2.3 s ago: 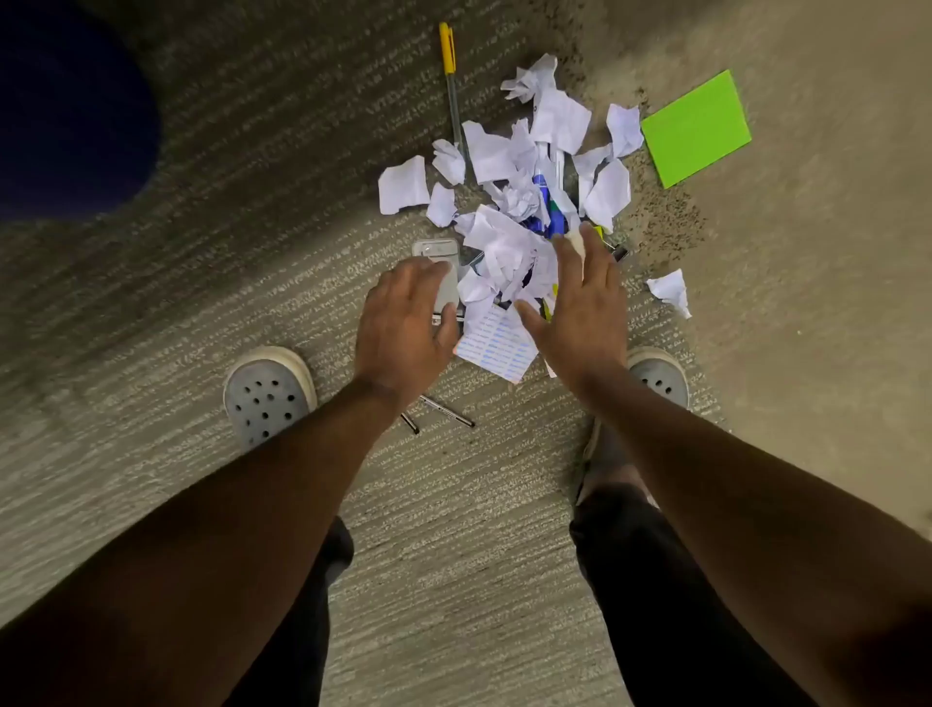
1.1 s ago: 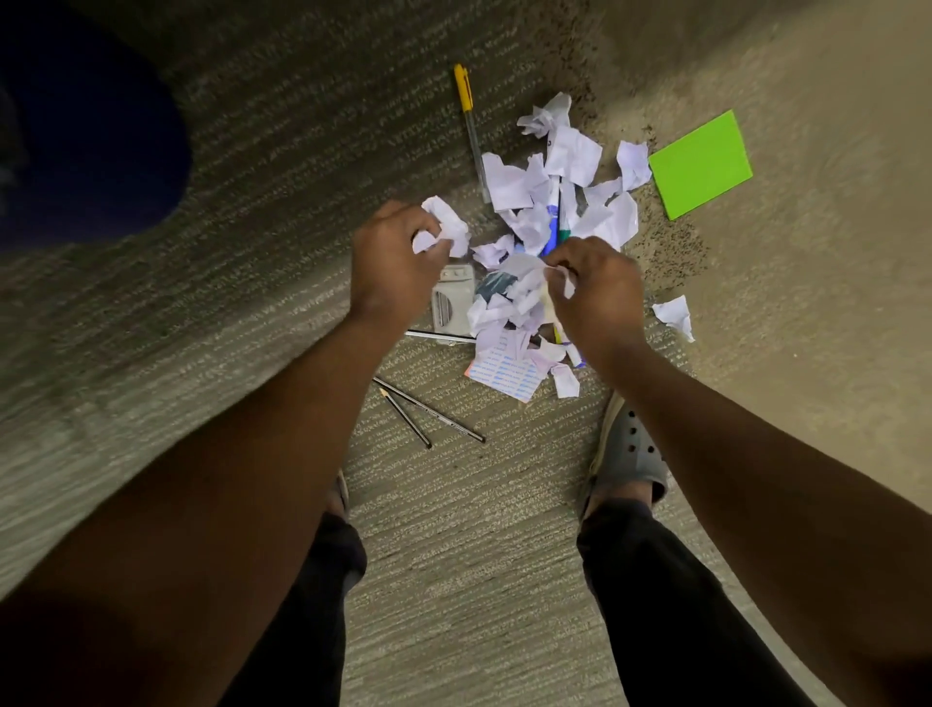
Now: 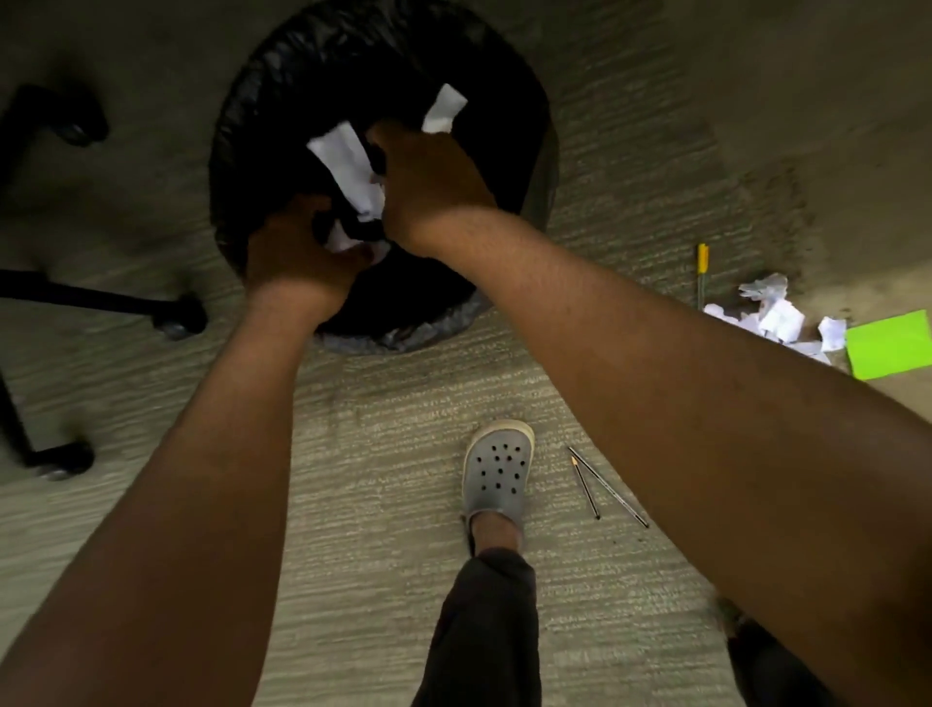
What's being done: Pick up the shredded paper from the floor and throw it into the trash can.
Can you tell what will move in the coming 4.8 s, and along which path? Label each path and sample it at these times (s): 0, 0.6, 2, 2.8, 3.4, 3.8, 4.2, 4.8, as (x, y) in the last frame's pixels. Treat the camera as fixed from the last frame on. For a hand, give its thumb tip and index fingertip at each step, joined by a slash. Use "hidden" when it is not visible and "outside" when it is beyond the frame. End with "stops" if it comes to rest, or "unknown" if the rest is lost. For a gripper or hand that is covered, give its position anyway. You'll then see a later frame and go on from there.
bunch of white paper scraps: (354, 242) (472, 258) hidden hidden hidden hidden hidden hidden
bunch of white paper scraps: (352, 171) (450, 233) hidden hidden hidden hidden hidden hidden
bunch of white paper scraps: (722, 326) (722, 326) (741, 339) (425, 184) hidden hidden hidden hidden
bunch of white paper scraps: (775, 306) (775, 306) (813, 301) (567, 137) hidden hidden hidden hidden
bunch of white paper scraps: (818, 344) (818, 344) (818, 344) (818, 344) (818, 344) (818, 344) (818, 344) (761, 358)
left hand: (376, 238)/(348, 217) (536, 277)/(543, 262) (755, 333)/(750, 333) (474, 138)/(442, 164) (408, 222)/(404, 204) (683, 368)/(687, 353) (702, 394)/(704, 342) (712, 373)/(717, 356)
right hand: (378, 154)/(370, 134) (635, 264)/(634, 246) (817, 303)/(820, 295) (576, 172)/(578, 158) (475, 220)/(478, 180) (729, 395)/(732, 379) (768, 402)/(822, 373) (775, 368)/(774, 345)

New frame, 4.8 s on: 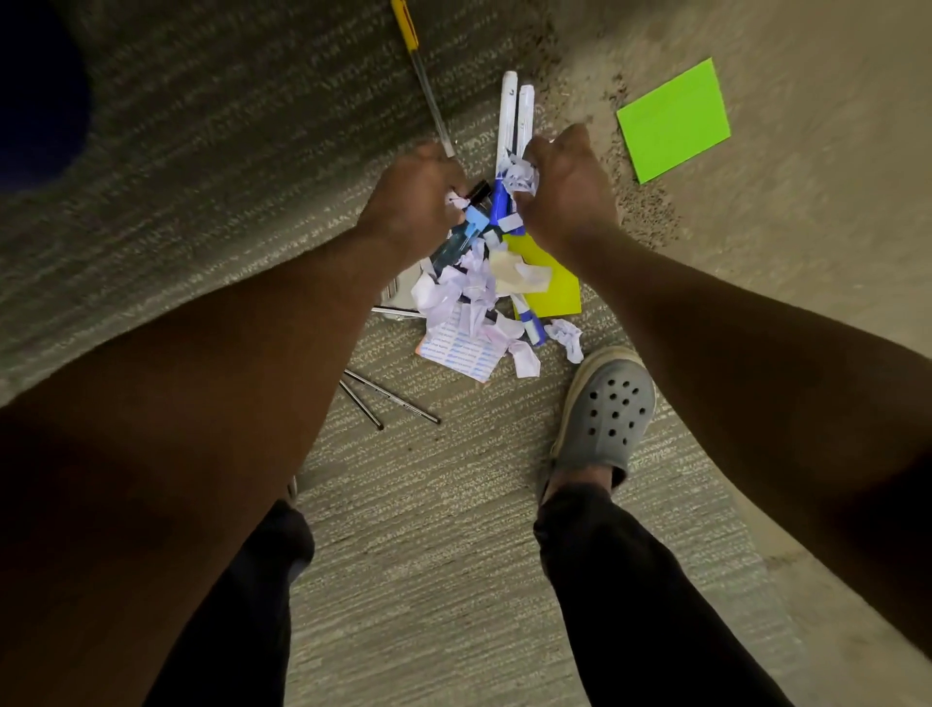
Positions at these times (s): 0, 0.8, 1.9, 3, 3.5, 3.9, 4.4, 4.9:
bunch of white paper scraps: (457, 200) (69, 92) hidden hidden hidden hidden hidden hidden
bunch of white paper scraps: (520, 176) (406, 45) hidden hidden hidden hidden hidden hidden
bunch of white paper scraps: (449, 293) (449, 293) (449, 293) (449, 293) (462, 316) (428, 296) (63, 158) hidden
bunch of white paper scraps: (505, 274) (505, 274) (505, 274) (494, 274) (484, 275) (539, 279) (369, 190) hidden
left hand: (454, 211)/(460, 185) (92, 90)/(25, 31) outside (402, 211)/(401, 210) (451, 303)/(464, 279) (420, 292)/(423, 287) (66, 181)/outside unknown
right hand: (533, 187)/(530, 153) (352, 58)/(360, 22) outside (520, 278)/(513, 237) (467, 302)/(465, 261) (535, 292)/(536, 271) (323, 183)/(335, 181) unknown

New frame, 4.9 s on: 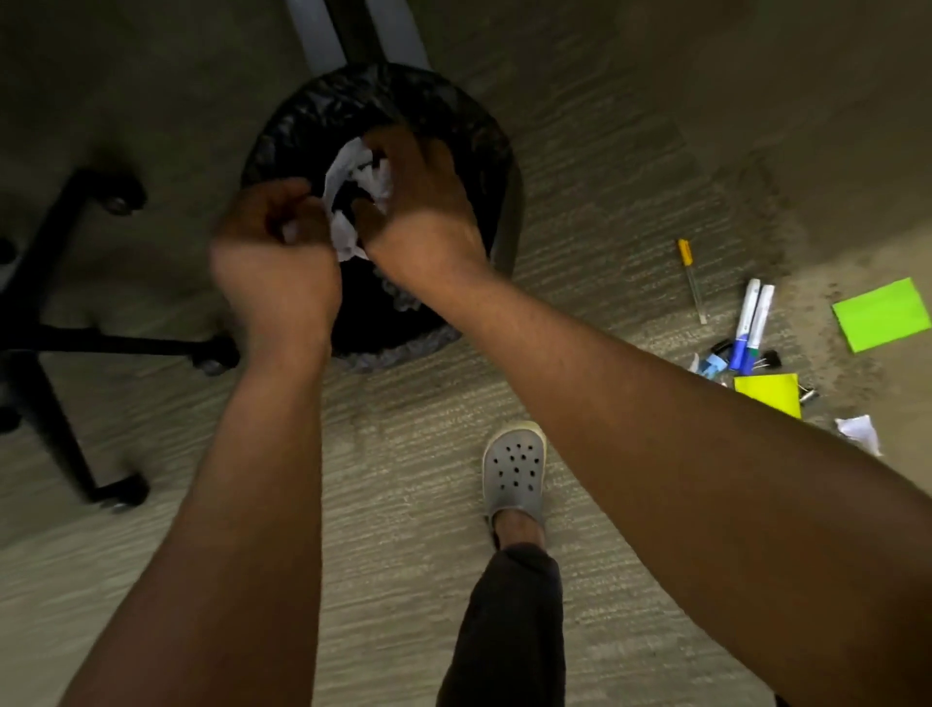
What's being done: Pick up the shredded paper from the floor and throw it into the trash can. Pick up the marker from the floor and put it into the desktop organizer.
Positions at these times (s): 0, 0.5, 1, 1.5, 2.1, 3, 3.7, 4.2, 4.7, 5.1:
bunch of white paper scraps: (711, 457) (711, 457) (711, 457) (711, 457) (711, 457) (715, 462) (658, 439) (382, 221) hidden hidden
bunch of white paper scraps: (859, 431) (859, 431) (859, 431) (842, 437) (772, 450) (738, 473) (763, 457) hidden hidden hidden
left hand: (305, 203)/(309, 188) (488, 303)/(483, 279) (686, 405)/(684, 373) (681, 372)/(684, 366) (729, 425)/(727, 410) (702, 460)/(703, 446) (669, 435)/(661, 448) (381, 207)/(380, 228) (408, 286)/(391, 255) (583, 386)/(592, 371)
right hand: (357, 192)/(372, 142) (568, 318)/(561, 299) (877, 460)/(890, 440) (850, 443)/(851, 437) (793, 470)/(783, 440) (727, 477)/(746, 467) (770, 469)/(756, 456) (457, 159)/(449, 194) (408, 264)/(414, 225) (653, 382)/(647, 377)

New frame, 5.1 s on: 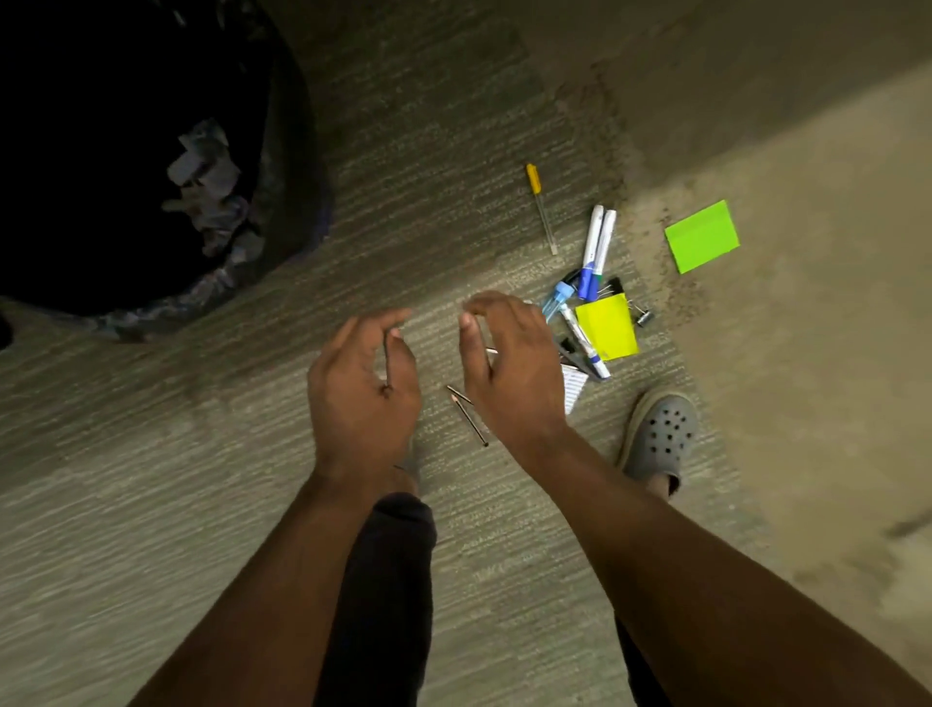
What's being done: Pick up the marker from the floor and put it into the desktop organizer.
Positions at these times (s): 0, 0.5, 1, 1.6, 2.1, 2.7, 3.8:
white marker with blue clip cap: (584, 341) (584, 341) (589, 355) (530, 255) (514, 289) (481, 299) hidden
left hand: (390, 328)/(404, 310) (536, 375)/(538, 368) (581, 343)/(589, 333) (549, 269)/(541, 250) (533, 299)/(527, 281) (493, 313)/(499, 293) unknown
right hand: (472, 317)/(471, 312) (613, 387)/(614, 389) (601, 374)/(607, 369) (601, 261)/(617, 253) (592, 267)/(607, 267) (576, 276)/(590, 281) unknown

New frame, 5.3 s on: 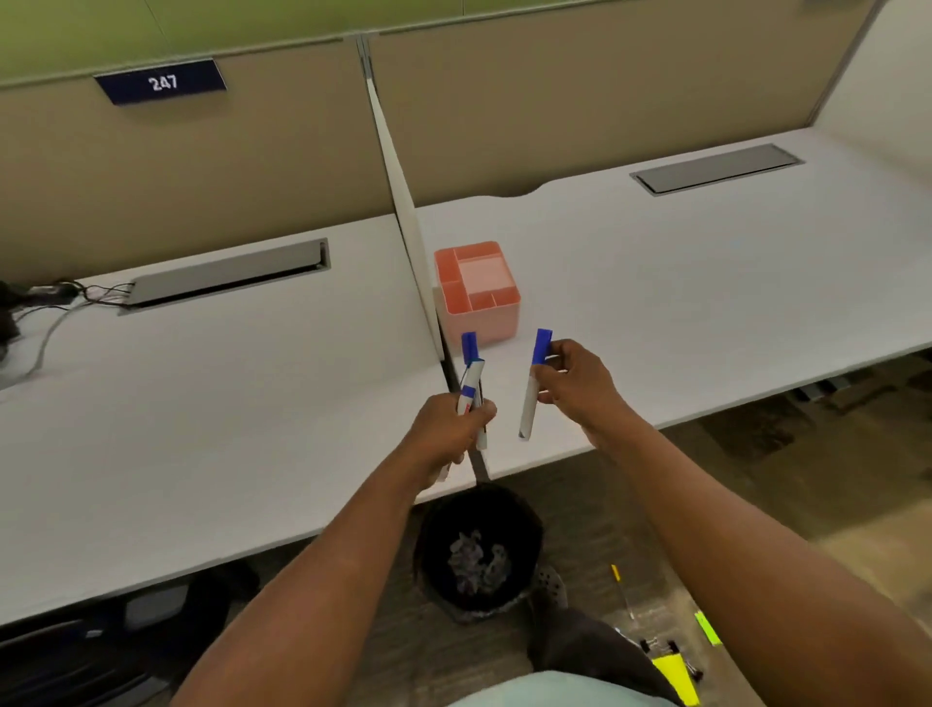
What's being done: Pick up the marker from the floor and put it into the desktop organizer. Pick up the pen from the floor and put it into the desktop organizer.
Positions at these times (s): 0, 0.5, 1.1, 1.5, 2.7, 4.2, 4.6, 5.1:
white marker with blue clip cap: (465, 401) (482, 262) (492, 273) (482, 264) (504, 283) stops
white marker with blue cap: (534, 383) (524, 256) (512, 281) stops
blue-capped marker with green band: (475, 382) (495, 253) (505, 271) (514, 281) stops
left hand: (492, 401)/(487, 411) (502, 269)/(491, 267) (508, 271)/(498, 273) (484, 261)/(486, 258) (515, 321)/(499, 313) (724, 545)/(694, 519) (660, 579)/(648, 572) (616, 660)/(610, 658)
right hand: (532, 366)/(539, 350) (525, 251)/(529, 241) (515, 267)/(516, 259) (531, 271)/(531, 266) (543, 322)/(551, 314) (834, 574)/(826, 558) (769, 599)/(766, 594) (661, 673)/(661, 677)

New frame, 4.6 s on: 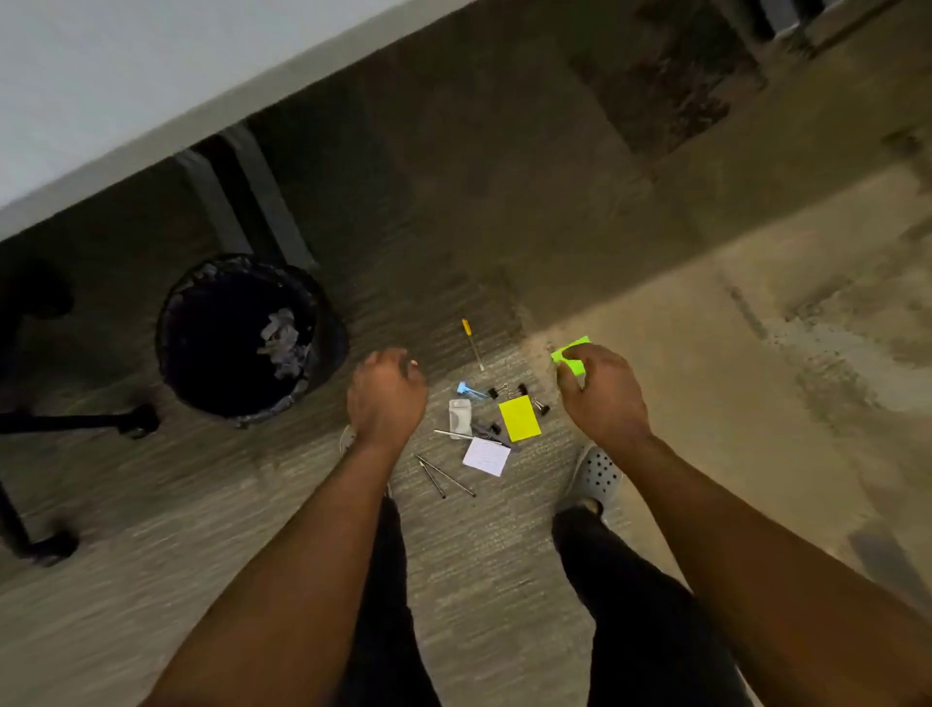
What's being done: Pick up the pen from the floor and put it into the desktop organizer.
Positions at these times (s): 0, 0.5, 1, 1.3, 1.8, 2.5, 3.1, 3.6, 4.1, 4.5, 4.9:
pen with yellow cap: (473, 344) (473, 344) (473, 344) (474, 341) (479, 400) (468, 438) (479, 422) (399, 409) (85, 407) outside outside
dark grey pen: (492, 437) (492, 437) (487, 430) (492, 431) (490, 405) (473, 436) (486, 418) (431, 412) (192, 387) outside outside
long striped pencil: (462, 436) (462, 436) (462, 436) (462, 436) (462, 436) (452, 435) (466, 420) (358, 419) outside hidden hidden
pair of striped pencils: (441, 477) (441, 477) (441, 477) (441, 477) (441, 477) (443, 474) (432, 466) (350, 431) outside outside hidden
left hand: (408, 367)/(403, 357) (447, 420)/(444, 418) (475, 345)/(463, 353) (475, 343)/(467, 342) (477, 410)/(477, 407) (439, 464)/(430, 473) (429, 454)/(427, 452) (370, 386)/(379, 398) outside outside outside
right hand: (561, 369)/(566, 359) (496, 422)/(498, 424) (484, 420)/(490, 417) (493, 421)/(494, 418) (476, 391)/(476, 396) (471, 442)/(475, 437) (465, 425)/(474, 440) (366, 423)/(371, 438) (57, 353)/(2, 346) outside outside

